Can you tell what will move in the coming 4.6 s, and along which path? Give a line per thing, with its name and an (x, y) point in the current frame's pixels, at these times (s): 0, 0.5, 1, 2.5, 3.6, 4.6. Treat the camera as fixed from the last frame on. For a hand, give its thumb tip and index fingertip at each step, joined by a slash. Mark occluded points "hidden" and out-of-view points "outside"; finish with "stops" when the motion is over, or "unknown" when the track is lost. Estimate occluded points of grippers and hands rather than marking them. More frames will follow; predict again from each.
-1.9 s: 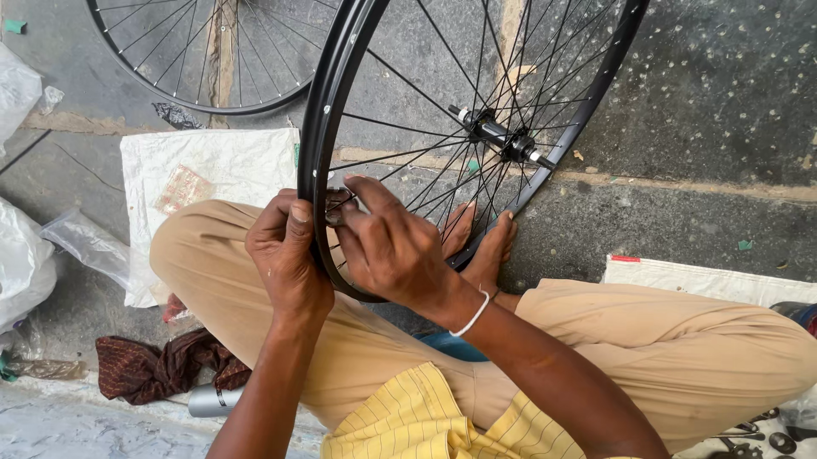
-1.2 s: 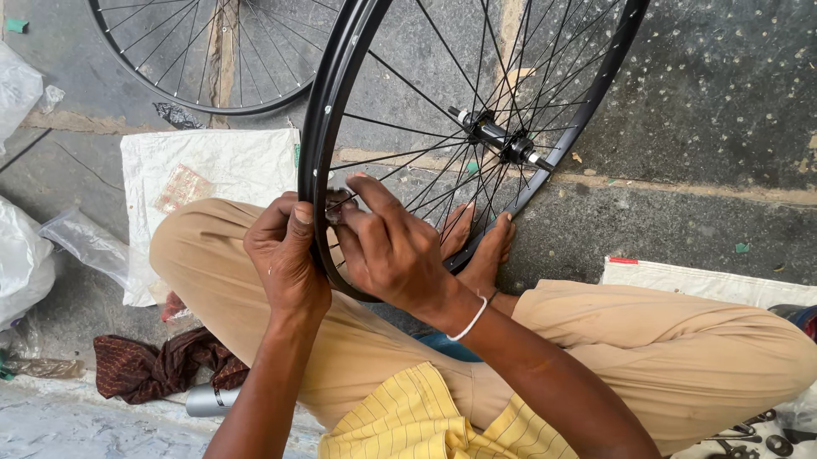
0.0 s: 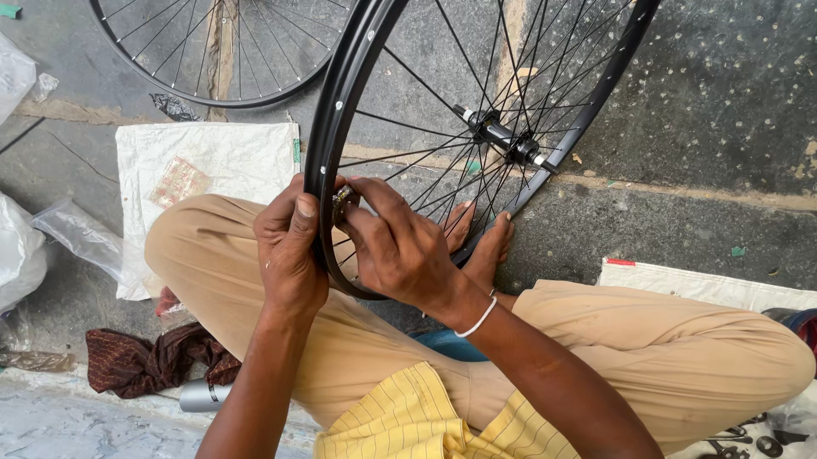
round metal spoke key: (342, 201) (347, 209) (347, 197) (364, 220) (351, 226) (351, 229)
left hand: (307, 206)/(335, 191) (308, 200)/(320, 184) (316, 204)/(342, 191) (322, 220)/(332, 209) (313, 214)/(328, 197) (309, 219)/(325, 202)
right hand: (345, 212)/(353, 198) (355, 209)/(359, 195) (345, 213)/(363, 199) (371, 227)/(365, 205) (356, 226)/(353, 194) (344, 266)/(329, 216)

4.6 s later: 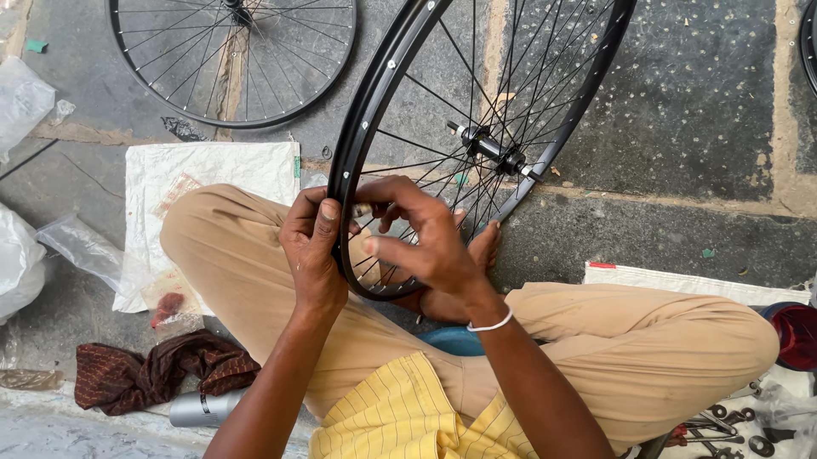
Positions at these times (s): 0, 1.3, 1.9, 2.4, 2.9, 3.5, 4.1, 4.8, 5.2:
round metal spoke key: (361, 212) (361, 209) (386, 180) (364, 212) (362, 212) (358, 213) (354, 212) (377, 210) (391, 220)
left hand: (324, 204)/(335, 196) (332, 205)/(339, 199) (326, 187)/(353, 215) (329, 206)/(336, 202) (324, 206)/(334, 207) (321, 207)/(330, 209) (319, 210)/(329, 211) (316, 181)/(345, 196) (327, 210)/(357, 230)
right hand: (354, 245)/(343, 200) (357, 241)/(357, 189) (382, 204)/(394, 170) (358, 216)/(371, 182) (355, 243)/(352, 198) (371, 217)/(363, 176) (372, 229)/(372, 219) (368, 229)/(374, 210) (381, 231)/(383, 202)

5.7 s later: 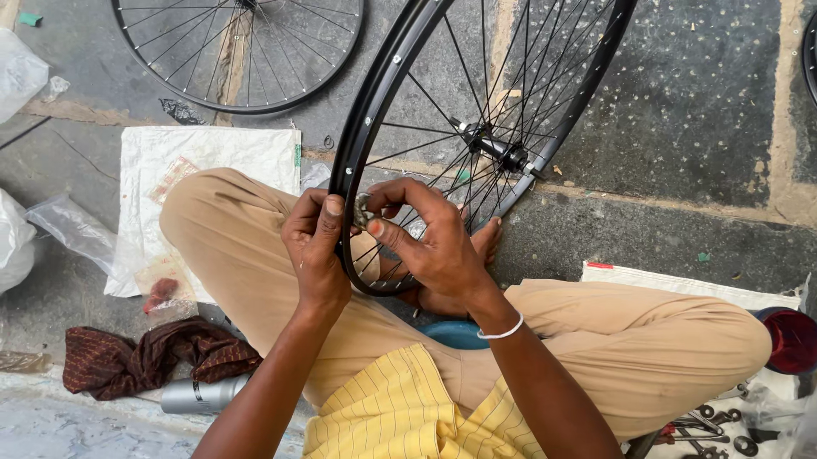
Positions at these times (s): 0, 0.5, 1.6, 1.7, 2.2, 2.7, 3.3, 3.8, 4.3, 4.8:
black spoked bicycle wheel: (488, 145) (491, 146) (486, 146) (490, 148) (493, 144) (500, 141) (503, 140) stops
round metal spoke key: (364, 212) (371, 213) (366, 219) (368, 216) (369, 216) (407, 175) (373, 187) (369, 187) (373, 184) (382, 184)
left hand: (328, 198)/(339, 214) (328, 202)/(337, 196) (335, 213)/(343, 207) (332, 212)/(342, 208) (340, 211)/(345, 199) (346, 168)/(358, 196) (330, 175)/(330, 183) (337, 179)/(344, 172) (336, 183)/(338, 197) (343, 186)/(344, 192)
right hand: (369, 229)/(374, 206) (364, 222)/(377, 188) (375, 223)/(378, 168) (356, 244)/(355, 196) (364, 226)/(361, 186) (396, 197)/(417, 161) (385, 198)/(380, 183) (369, 195)/(373, 141) (381, 220)/(360, 166) (374, 202)/(380, 163)

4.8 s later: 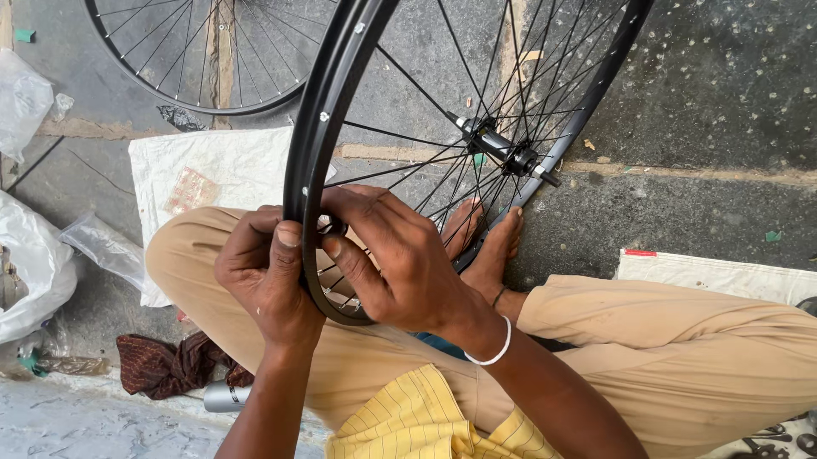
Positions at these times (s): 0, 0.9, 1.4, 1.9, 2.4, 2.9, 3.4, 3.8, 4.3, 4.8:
black spoked bicycle wheel: (494, 143) (479, 145) (481, 138) (479, 149) (485, 140) (479, 149) (433, 171) (431, 152) (455, 143) (478, 136)
round metal spoke key: (329, 226) (319, 211) (324, 222) (320, 216) (329, 221) (323, 212) (358, 213) (331, 242) (321, 256) (335, 249)
left hand: (289, 229)/(300, 227) (283, 220)/(307, 205) (280, 212)/(301, 204) (287, 220)/(310, 204) (280, 217)/(294, 202) (287, 221)/(312, 207) (243, 156)/(285, 198) (278, 255)/(317, 274) (284, 242)/(321, 259) (295, 244)/(321, 251)
right hand: (324, 248)/(323, 202) (316, 232)/(328, 212) (324, 227)/(331, 210) (327, 232)/(340, 222) (334, 223)/(336, 207) (319, 228)/(335, 210) (345, 232)/(361, 211) (340, 256)/(333, 224) (334, 269)/(328, 243) (352, 245)/(334, 208)

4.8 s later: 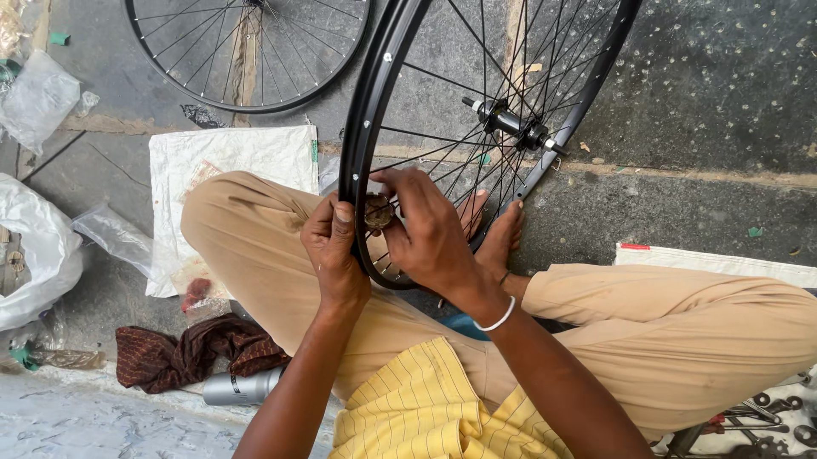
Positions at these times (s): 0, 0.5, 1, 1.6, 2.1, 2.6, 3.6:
round metal spoke key: (377, 213) (377, 209) (372, 210) (390, 191) (370, 209) (375, 209) (357, 213)
left hand: (340, 208)/(358, 221) (334, 205)/(349, 205) (337, 206)/(353, 204) (330, 209)/(363, 217) (339, 199)/(343, 198) (336, 206)/(345, 197) (319, 213)/(330, 208)
right hand: (390, 211)/(380, 175) (374, 240)/(365, 196) (379, 245)/(376, 208) (388, 209)/(393, 172) (375, 231)/(375, 193) (384, 206)/(373, 163) (368, 238)/(354, 181)

